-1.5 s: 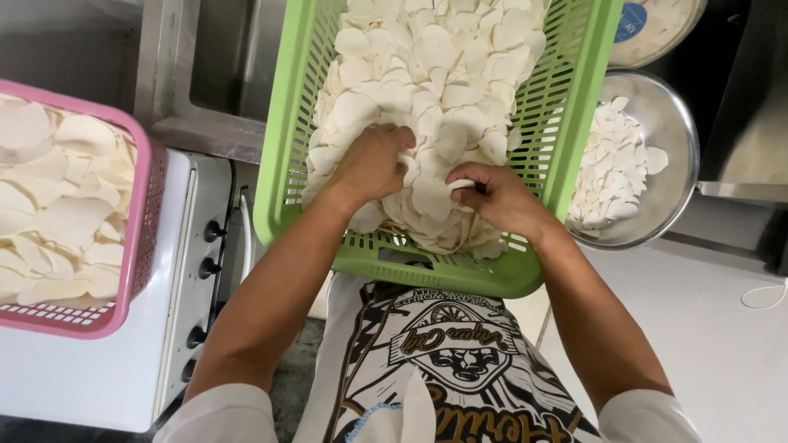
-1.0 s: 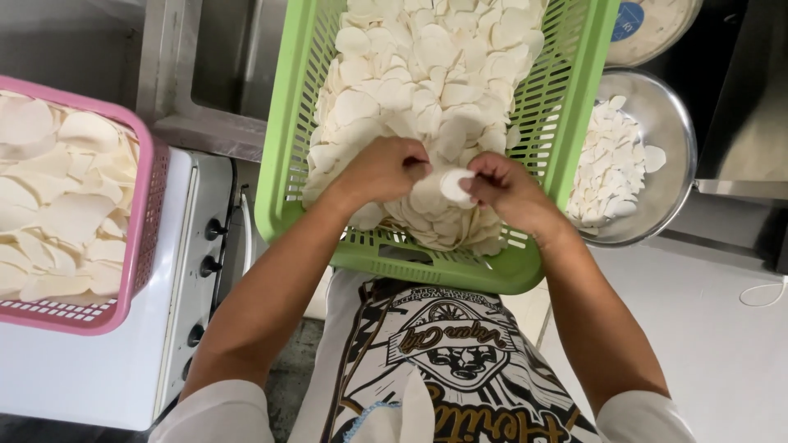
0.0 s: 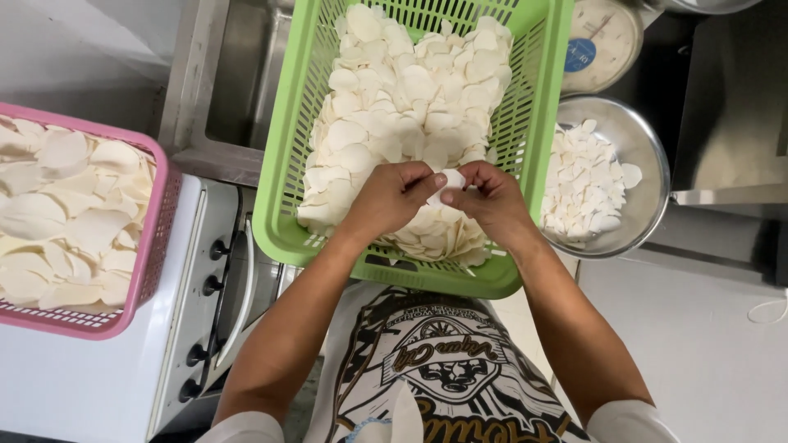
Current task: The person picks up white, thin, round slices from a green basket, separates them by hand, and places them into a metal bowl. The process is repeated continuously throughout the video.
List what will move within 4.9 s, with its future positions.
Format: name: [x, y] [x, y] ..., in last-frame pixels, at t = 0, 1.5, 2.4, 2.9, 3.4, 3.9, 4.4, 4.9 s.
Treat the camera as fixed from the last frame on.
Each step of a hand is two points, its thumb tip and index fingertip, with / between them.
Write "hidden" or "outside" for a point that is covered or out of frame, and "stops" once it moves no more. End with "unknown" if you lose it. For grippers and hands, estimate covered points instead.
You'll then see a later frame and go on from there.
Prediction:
thin white round slice: [452, 180] [399, 160] [398, 156] [397, 148] [396, 139] [400, 150] [405, 143] [406, 156]
thin white round slice: hidden hidden hidden [439, 141] [460, 126] hidden hidden hidden
thin white round slice: hidden hidden hidden hidden hidden hidden [450, 186] [423, 158]
left hand: [435, 178]/[435, 191] [398, 149]/[392, 145] [403, 163]/[403, 156] [403, 162]/[406, 158] [412, 146]/[416, 160] [410, 158]/[409, 157] [413, 147]/[417, 148] [411, 158]/[418, 163]
right hand: [443, 194]/[453, 182] [448, 153]/[451, 150] [506, 159]/[504, 143] [444, 152]/[452, 155] [456, 109]/[462, 118] [477, 189]/[482, 191] [454, 181]/[461, 181] [425, 158]/[428, 155]

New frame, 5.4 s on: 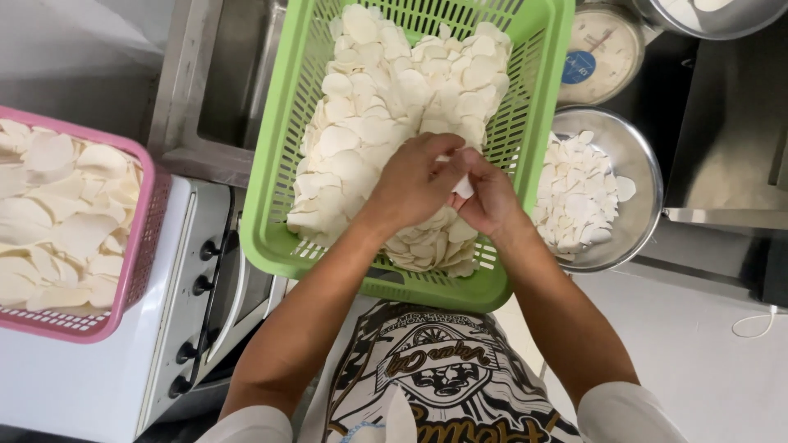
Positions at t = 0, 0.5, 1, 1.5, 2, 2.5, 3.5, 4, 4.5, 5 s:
thin white round slice: [462, 185] [485, 175] hidden hidden hidden hidden hidden hidden hidden hidden
thin white round slice: [464, 161] [515, 149] hidden hidden hidden hidden hidden hidden hidden hidden
few overlapping white slices: hidden hidden hidden hidden [434, 159] [406, 217] [447, 161] [439, 178] hidden hidden
curled white slices: hidden hidden hidden hidden hidden [395, 186] [382, 163] [386, 165] [364, 153] [361, 155]
left hand: [469, 155]/[470, 145] [441, 134]/[465, 123] [378, 184]/[371, 164] [397, 199]/[396, 188] [403, 218]/[396, 190] [411, 209]/[406, 178] [407, 174]/[397, 157] [411, 185]/[399, 163] [389, 161]/[378, 149] [387, 160]/[376, 151]
right hand: [456, 151]/[453, 159] [504, 135]/[493, 142] unknown

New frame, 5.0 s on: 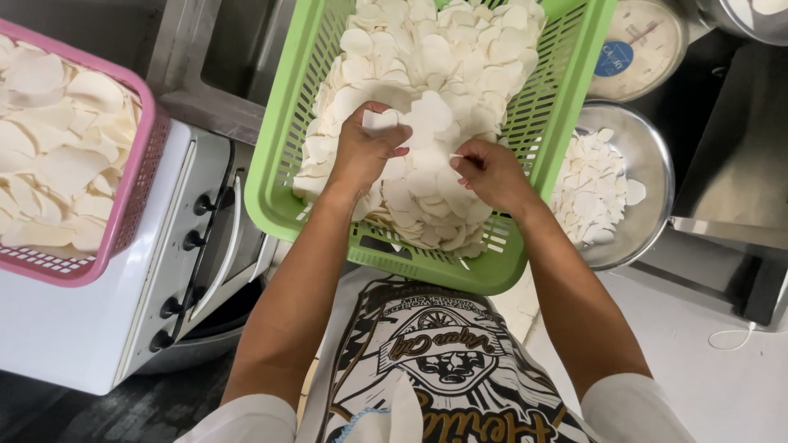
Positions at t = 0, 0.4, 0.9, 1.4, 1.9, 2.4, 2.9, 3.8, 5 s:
curled white slices: [382, 121] [379, 118] [382, 118] [386, 122] [398, 135] [408, 137] [454, 107] [642, 134] [746, 71]
overlapping white slices: hidden hidden hidden hidden [446, 142] [475, 127] [493, 130] [649, 166] [691, 155]
left hand: [408, 130]/[398, 118] [408, 130]/[395, 118] [408, 135]/[393, 118] [415, 139]/[400, 123] [427, 151]/[416, 129] [428, 121]/[433, 129] [468, 108]/[477, 90] [642, 109]/[664, 118] [782, 86]/[771, 72]
right hand: [457, 163]/[455, 156] [471, 152]/[466, 140] [555, 149]/[558, 134] [474, 203]/[461, 193] [442, 155]/[443, 132] [463, 137]/[476, 125] [483, 139]/[489, 128] [649, 171]/[651, 145] [692, 154]/[703, 158]

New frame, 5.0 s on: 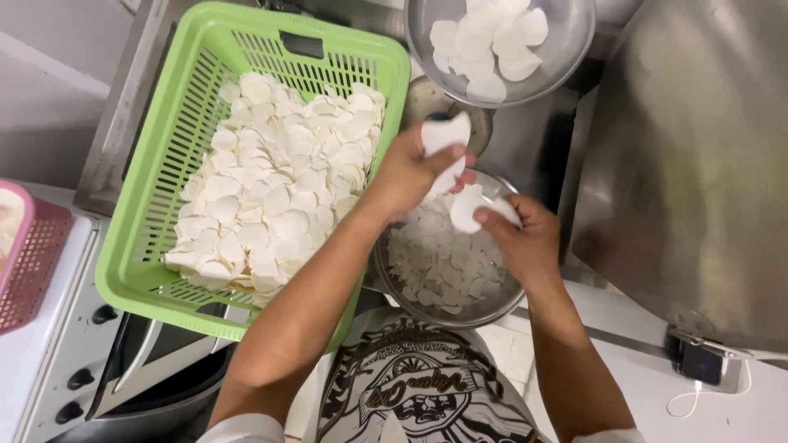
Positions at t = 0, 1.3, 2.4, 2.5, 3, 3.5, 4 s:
bunch of white slices: hidden hidden hidden hidden [271, 217] [274, 224] [250, 239]
left hand: [473, 150]/[472, 139] [272, 240]/[274, 218] [264, 247]/[274, 220] [261, 245]/[270, 218] [244, 210]/[267, 209] [259, 216]/[266, 207] [244, 225]/[246, 201]
right hand: [476, 211]/[491, 213] [301, 229]/[335, 204] [291, 278]/[313, 254] [294, 278]/[316, 252] [274, 216]/[279, 209] [289, 211]/[292, 196] [301, 194]/[306, 191]

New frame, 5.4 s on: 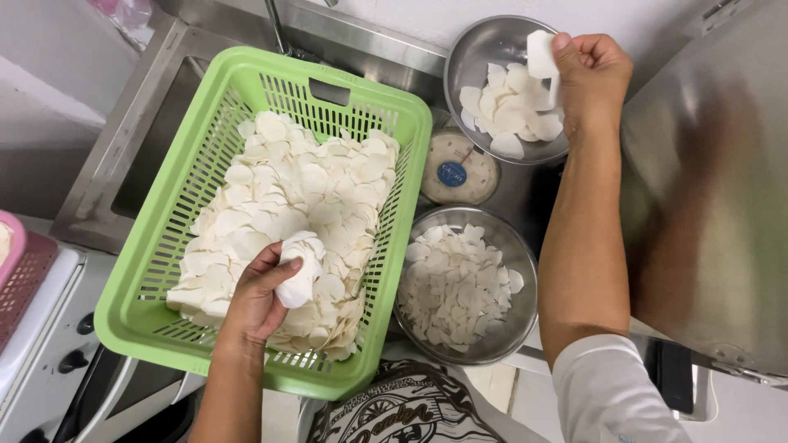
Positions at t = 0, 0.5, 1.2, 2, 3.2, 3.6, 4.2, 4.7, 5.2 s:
bunch of white slices: [299, 267] [312, 272] [320, 265] [302, 266] [317, 280] [312, 266] [294, 273] [287, 278] [270, 283]
pair of white slices: [543, 59] [516, 114] hidden hidden hidden hidden hidden hidden hidden
left hand: [298, 264]/[295, 245] [311, 268]/[311, 248] [334, 267]/[321, 246] [297, 270]/[285, 239] [312, 277]/[311, 275] [309, 285]/[308, 274] [287, 270]/[290, 275] [271, 261]/[284, 265] [271, 270]/[277, 276]
right hand: [560, 34]/[568, 53] [505, 133]/[534, 111] [356, 239]/[346, 214] [314, 236]/[314, 241] [310, 254]/[315, 246] [311, 250]/[316, 244] [297, 274]/[298, 263] [300, 271]/[304, 265] [451, 272]/[458, 270]

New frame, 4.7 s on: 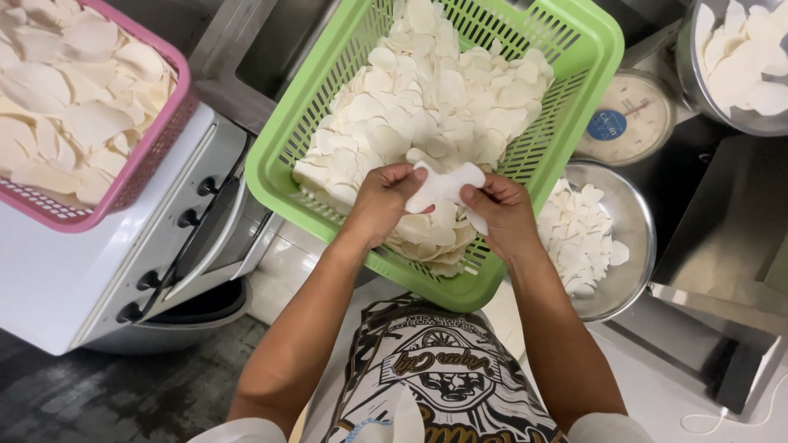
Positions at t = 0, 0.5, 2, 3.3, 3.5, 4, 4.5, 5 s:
bunch of white slices: [441, 190] [422, 191] [498, 190] [437, 191] [433, 199] [412, 193] stops
folded white slices: hidden hidden hidden hidden hidden [473, 183] [465, 178] [581, 202]
left hand: [433, 168]/[439, 175] [428, 177]/[429, 185] [504, 193]/[503, 157] [435, 189]/[431, 173] [436, 190]/[425, 183] [423, 186]/[416, 173] [427, 184]/[420, 172] [422, 181]/[417, 190]
right hand: [456, 185]/[459, 181] [601, 227]/[609, 227] [521, 166]/[509, 147] [451, 192]/[453, 163] [437, 204]/[439, 183] [458, 178]/[459, 171] [441, 186]/[448, 171] [593, 204]/[584, 197]

